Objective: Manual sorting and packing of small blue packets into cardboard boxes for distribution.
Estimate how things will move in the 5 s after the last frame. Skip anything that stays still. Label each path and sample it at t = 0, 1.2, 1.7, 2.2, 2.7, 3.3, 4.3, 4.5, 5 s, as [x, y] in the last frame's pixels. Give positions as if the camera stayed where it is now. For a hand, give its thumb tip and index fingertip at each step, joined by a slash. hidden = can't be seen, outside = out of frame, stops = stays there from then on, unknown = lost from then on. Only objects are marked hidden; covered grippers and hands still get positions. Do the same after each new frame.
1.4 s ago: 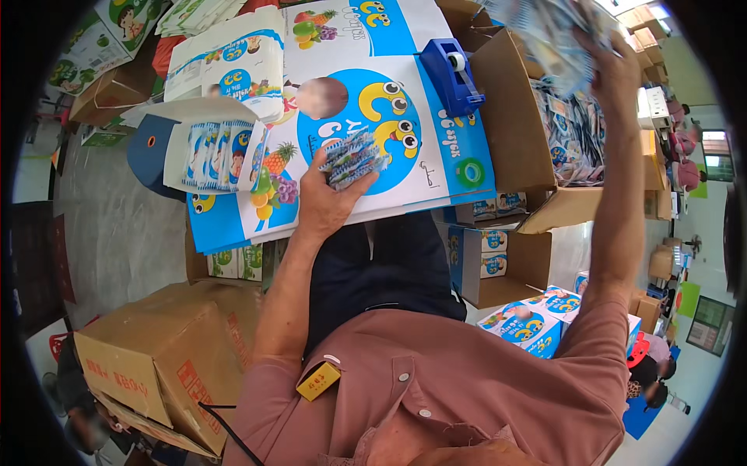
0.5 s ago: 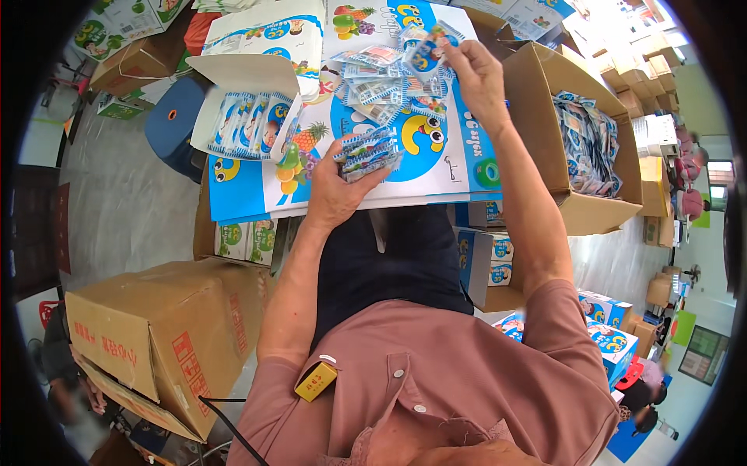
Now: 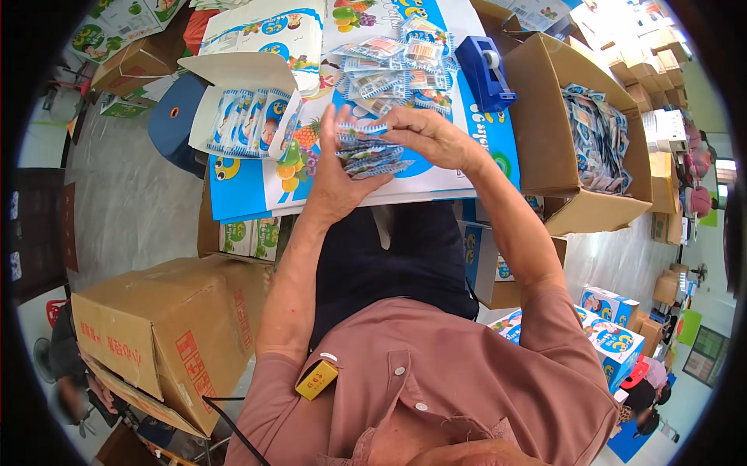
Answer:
stack of small blue packets: [369, 151] [373, 145] [373, 150] [376, 149] [375, 155] [377, 155] [301, 153] [218, 111] [299, 119]
small white and blue printed box: [246, 114] [246, 114] [246, 114] [246, 114] [246, 114] [246, 114] [246, 114] [264, 112] [288, 125]
left hand: [394, 160]/[354, 116] [394, 168]/[361, 128] [394, 176]/[352, 119] [395, 182]/[362, 128] [393, 177]/[356, 123] [397, 186]/[361, 128] [355, 180]/[290, 120] [248, 119]/[229, 86] [321, 135]/[279, 104]
right hand: [386, 137]/[384, 132] [355, 43]/[366, 33] [393, 120]/[378, 118] [373, 69]/[374, 62] [400, 126]/[381, 118] [420, 91]/[406, 78] [413, 122]/[375, 103] [311, 140]/[284, 130] [346, 143]/[331, 141]

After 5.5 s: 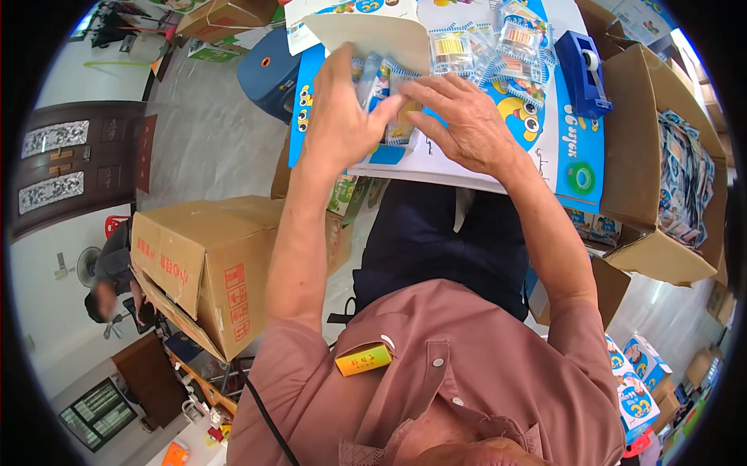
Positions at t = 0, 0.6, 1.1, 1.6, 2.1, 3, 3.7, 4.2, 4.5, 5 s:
stack of small blue packets: [383, 96] [372, 90] [362, 99] [375, 104] [384, 119] hidden hidden hidden hidden hidden
small white and blue printed box: [376, 96] [371, 87] [365, 97] [376, 99] [382, 112] [394, 116] [387, 116] [392, 119] [394, 120] [394, 127]
left hand: [404, 105]/[362, 57] [361, 110]/[360, 76] [351, 114]/[335, 93] [345, 118]/[345, 99] [348, 132]/[341, 112] [358, 115]/[361, 101] [355, 114]/[358, 99] [360, 113]/[361, 98] [357, 111]/[358, 92] [350, 122]/[357, 116]
right hand: [423, 115]/[412, 95] [404, 116]/[400, 93] [392, 124]/[399, 110] [369, 125]/[374, 109] [408, 115]/[416, 99] [431, 92]/[439, 77] [450, 120]/[446, 94] [451, 110]/[440, 94] [445, 89]/[438, 69] [447, 109]/[439, 107]

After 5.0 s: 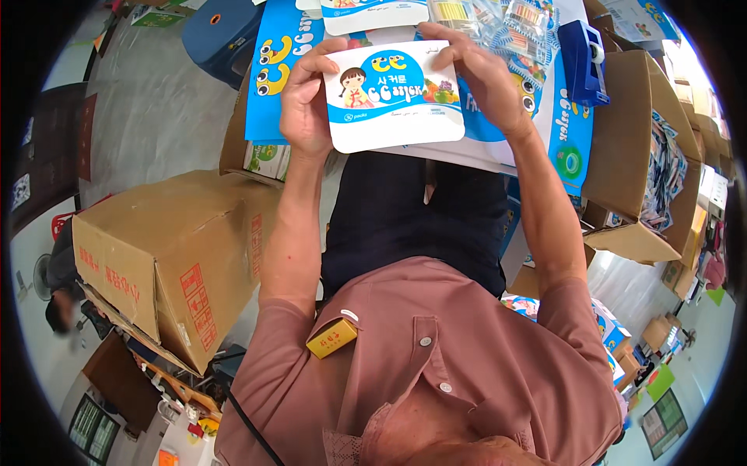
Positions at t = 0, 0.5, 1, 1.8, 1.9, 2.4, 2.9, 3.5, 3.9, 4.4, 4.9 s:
small white and blue printed box: [392, 93] [396, 99] [393, 102] [390, 92] [389, 92] [389, 92] [389, 95] [384, 82] [398, 75] stops
left hand: [324, 83]/[336, 76] [385, 143]/[398, 106] [376, 139]/[398, 115] [386, 143]/[395, 120] [385, 142]/[394, 118] [385, 149]/[396, 125] [381, 151]/[392, 128] [383, 134]/[392, 120] [391, 124]/[401, 112] unknown
right hand: [445, 76]/[435, 72] [418, 152]/[396, 114] [416, 141]/[399, 114] [421, 132]/[406, 113] [426, 129]/[407, 110] [432, 137]/[410, 117] [439, 137]/[422, 121] [444, 127]/[443, 113] [603, 90]/[599, 90] [602, 86]/[593, 83] [610, 95]/[595, 90]

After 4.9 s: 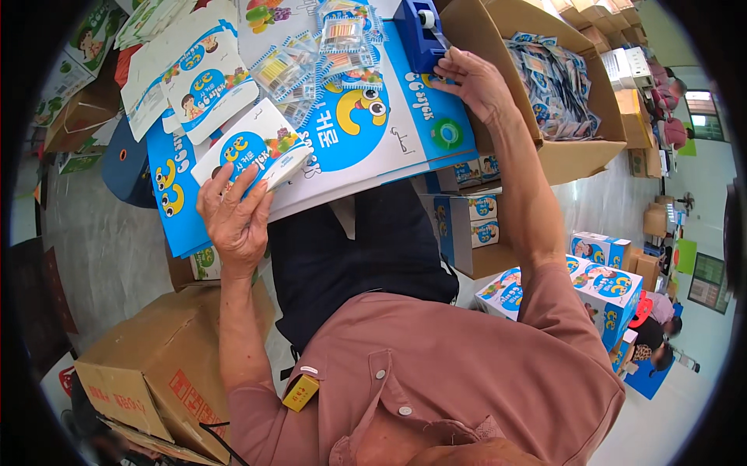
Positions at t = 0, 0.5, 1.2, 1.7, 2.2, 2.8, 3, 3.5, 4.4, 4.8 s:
small white and blue printed box: [256, 148] [256, 147] [253, 154] [257, 152] [254, 147] [400, 245] [507, 255] [485, 212] hidden hidden
strip of clear tape: [442, 42] [446, 66] [281, 181] [282, 178] hidden hidden hidden hidden hidden hidden
right hand: [460, 51]/[445, 55] [446, 69]/[435, 74] [293, 174]/[285, 184] [290, 177]/[287, 187] [292, 164]/[266, 132] [402, 292]/[430, 239] [512, 254]/[509, 256] [474, 209]/[492, 205] [427, 164]/[417, 155] [209, 65]/[239, 48]

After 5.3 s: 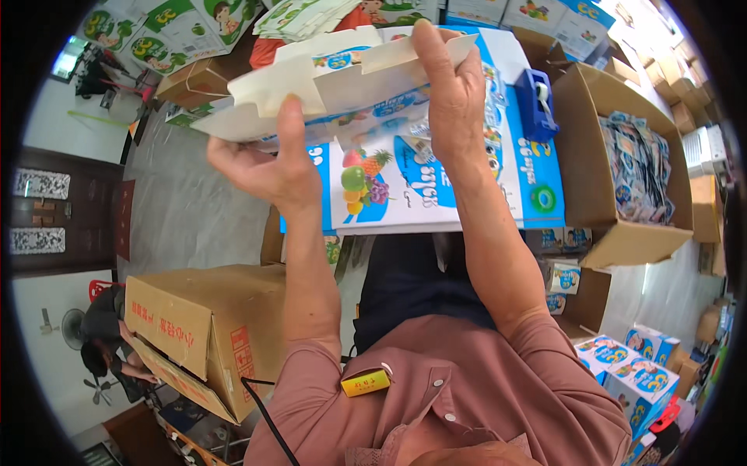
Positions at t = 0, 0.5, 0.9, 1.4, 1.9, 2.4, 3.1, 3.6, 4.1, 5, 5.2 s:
small white and blue printed box: [338, 93] [384, 161] [396, 171] [398, 174] [403, 183] [407, 185] [416, 191] [422, 245] [328, 166] [328, 158] [328, 158]
left hand: [292, 100]/[228, 112] [340, 168]/[312, 145] [348, 197]/[341, 152] [371, 177]/[358, 146] [371, 175]/[351, 152] [380, 175]/[363, 151] [380, 170]/[375, 160] [416, 318]/[389, 247] [332, 221]/[296, 170] [392, 176]/[415, 176] [398, 184]/[416, 178]
right hand: [420, 39]/[432, 30] [423, 161]/[442, 122] [412, 168]/[445, 133] [428, 151]/[426, 129] [411, 164]/[399, 125] [420, 156]/[412, 132] [429, 146]/[418, 127] [466, 243]/[445, 184] [377, 141]/[373, 78] [440, 191]/[441, 156] [417, 121]/[442, 91]

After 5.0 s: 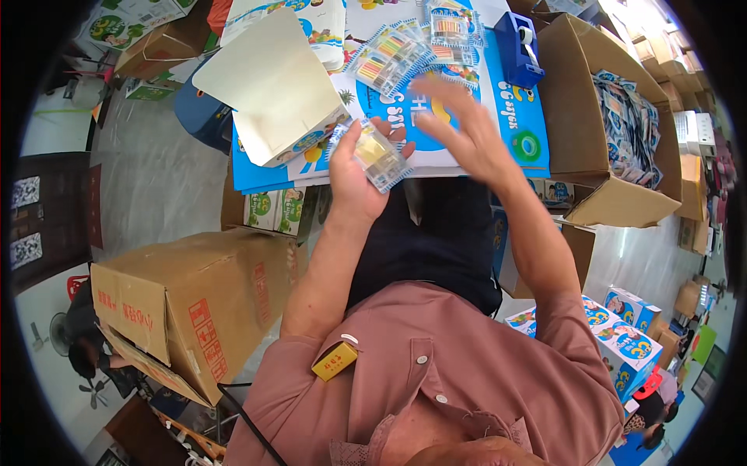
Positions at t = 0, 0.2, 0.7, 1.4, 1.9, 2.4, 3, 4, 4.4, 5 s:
stack of clear blue-edged packets: [373, 154] [381, 155] [379, 148] [379, 149] [385, 149] [386, 155] [385, 148] [384, 149] [390, 149] [394, 141]
left hand: [357, 118]/[384, 119] [364, 126]/[385, 120] [363, 127]/[387, 113] [361, 126]/[381, 116] [387, 127]/[392, 115] [385, 128]/[389, 120] [390, 136]/[387, 120] [391, 137]/[388, 123] [396, 136]/[391, 122] [411, 144]/[405, 120]
right hand: [413, 132]/[414, 95] [387, 63]/[416, 32] [405, 116]/[414, 108] [394, 69]/[415, 53] [425, 89]/[437, 78] [444, 23]/[462, 24] [394, 45]/[412, 36] [429, 51]/[436, 31] [417, 50]/[437, 32] [408, 119]/[413, 103]

